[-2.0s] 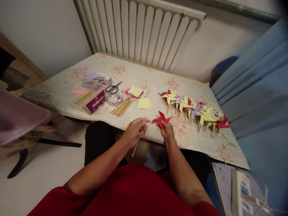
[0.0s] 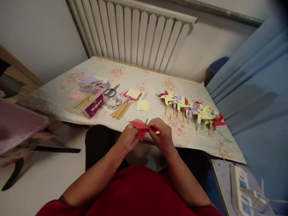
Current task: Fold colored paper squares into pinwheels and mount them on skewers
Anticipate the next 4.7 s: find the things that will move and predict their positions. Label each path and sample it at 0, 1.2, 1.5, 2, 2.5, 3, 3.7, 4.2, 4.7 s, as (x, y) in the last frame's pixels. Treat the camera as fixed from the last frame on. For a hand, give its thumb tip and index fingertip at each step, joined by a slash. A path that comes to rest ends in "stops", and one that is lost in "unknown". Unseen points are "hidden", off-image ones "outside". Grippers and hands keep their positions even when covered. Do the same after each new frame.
red paper pinwheel: (141, 128) (143, 128) (147, 128) (148, 126) (148, 124) (150, 124) (150, 124) (148, 123) (142, 120)
left hand: (145, 131)/(143, 128) (146, 132)/(144, 129) (147, 130)/(143, 129) (146, 128)/(144, 129) (147, 132)/(145, 130) (144, 127)/(144, 129) (148, 133)/(144, 133) (144, 139)/(141, 138) (141, 135)/(139, 135)
right hand: (149, 128)/(147, 129) (149, 128)/(147, 129) (149, 127)/(149, 129) (148, 127)/(150, 125) (148, 126)/(149, 123) (149, 126)/(150, 124) (150, 126)/(150, 124) (149, 126)/(149, 123) (152, 128)/(154, 128)

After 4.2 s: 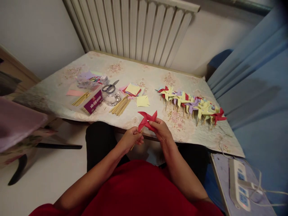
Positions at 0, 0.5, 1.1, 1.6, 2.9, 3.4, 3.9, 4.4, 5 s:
red paper pinwheel: (148, 119) (142, 116) (145, 117) (145, 118) (138, 114) (138, 115) (139, 115) stops
left hand: (144, 135)/(141, 134) (141, 131)/(139, 131) (143, 132)/(140, 132) (144, 133)/(141, 132) (138, 126)/(136, 127) (138, 124)/(135, 129) (140, 126)/(137, 129) (141, 127)/(137, 130) (143, 127)/(139, 129)
right hand: (149, 122)/(149, 119) (152, 124)/(154, 124) (151, 126)/(150, 125) (153, 125)/(150, 124) (138, 138)/(138, 140) stops

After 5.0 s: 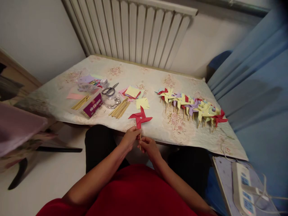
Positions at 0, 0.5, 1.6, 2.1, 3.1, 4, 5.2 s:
red paper pinwheel: (140, 118) (144, 113) (159, 106) stops
wooden skewer: (140, 134) (144, 130) (158, 120) stops
left hand: (143, 130)/(139, 133) (145, 125)/(142, 129) (134, 117)/(133, 119) stops
right hand: (139, 141)/(140, 142) (143, 139)/(143, 139) (157, 126)/(157, 128) stops

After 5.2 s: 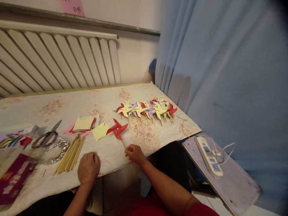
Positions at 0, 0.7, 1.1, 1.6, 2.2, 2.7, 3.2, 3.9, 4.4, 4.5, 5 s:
red paper pinwheel: (117, 129) (117, 129) (118, 129) (118, 129) (121, 127) (130, 112) (128, 110) stops
wooden skewer: (124, 145) (124, 145) (124, 144) (124, 144) (126, 141) (133, 123) (131, 122) stops
right hand: (126, 152)/(126, 152) (126, 152)/(126, 152) (126, 152)/(126, 152) (126, 152)/(126, 153) (127, 149)/(127, 150) (135, 131)/(134, 133) (133, 127)/(132, 129) stops

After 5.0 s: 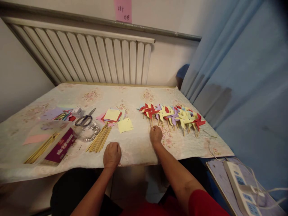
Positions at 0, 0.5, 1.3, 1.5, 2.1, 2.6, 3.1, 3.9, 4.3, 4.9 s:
yellow paper square with slits: (125, 125) (125, 125) (125, 125) (125, 125) (125, 125) (125, 126) (124, 128) (124, 131) (126, 132) (128, 132)
left hand: (118, 145)/(118, 148) (117, 147)/(118, 148) (120, 140)/(119, 142) (120, 139)/(119, 141) (115, 134)/(117, 136) (119, 134)/(121, 129) (117, 129)/(119, 127) (117, 131)/(117, 130) (120, 132)/(120, 131) (119, 129)/(124, 132)
right hand: (154, 128)/(153, 128) (157, 128)/(156, 130) (143, 137)/(143, 140) (141, 137)/(142, 140) (139, 135)/(140, 137) (138, 132)/(138, 134) (138, 132)/(138, 134) (135, 130)/(135, 132) (128, 134)/(129, 134) (131, 133)/(131, 133)

